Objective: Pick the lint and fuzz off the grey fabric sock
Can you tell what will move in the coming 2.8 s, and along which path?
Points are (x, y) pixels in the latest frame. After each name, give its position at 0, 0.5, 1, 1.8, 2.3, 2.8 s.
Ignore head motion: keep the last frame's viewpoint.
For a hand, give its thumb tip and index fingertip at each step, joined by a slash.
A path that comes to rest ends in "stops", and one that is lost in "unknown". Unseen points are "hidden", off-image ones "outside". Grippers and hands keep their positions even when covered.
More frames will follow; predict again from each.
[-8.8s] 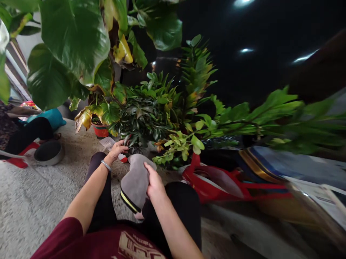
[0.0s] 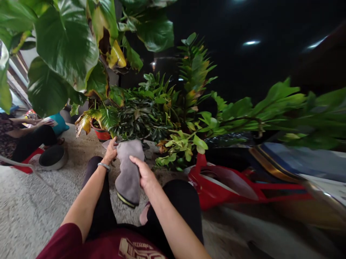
grey fabric sock with yellow-black trim: (129, 171) (125, 161) (129, 149) (146, 179) (140, 173) (144, 162)
left hand: (122, 149)/(118, 138) (121, 147)/(119, 139) (122, 147)/(120, 139) (124, 147)/(125, 142) (129, 151)/(130, 145) (129, 151)/(131, 145)
right hand: (128, 157)/(128, 159) (123, 149)/(123, 150) (126, 144)/(126, 144) (151, 159)/(151, 161) (145, 155)/(145, 158) (146, 150)/(147, 152)

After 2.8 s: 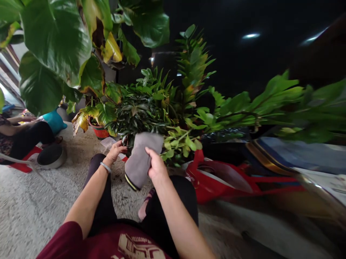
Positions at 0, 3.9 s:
grey fabric sock with yellow-black trim: (142, 159) (141, 169)

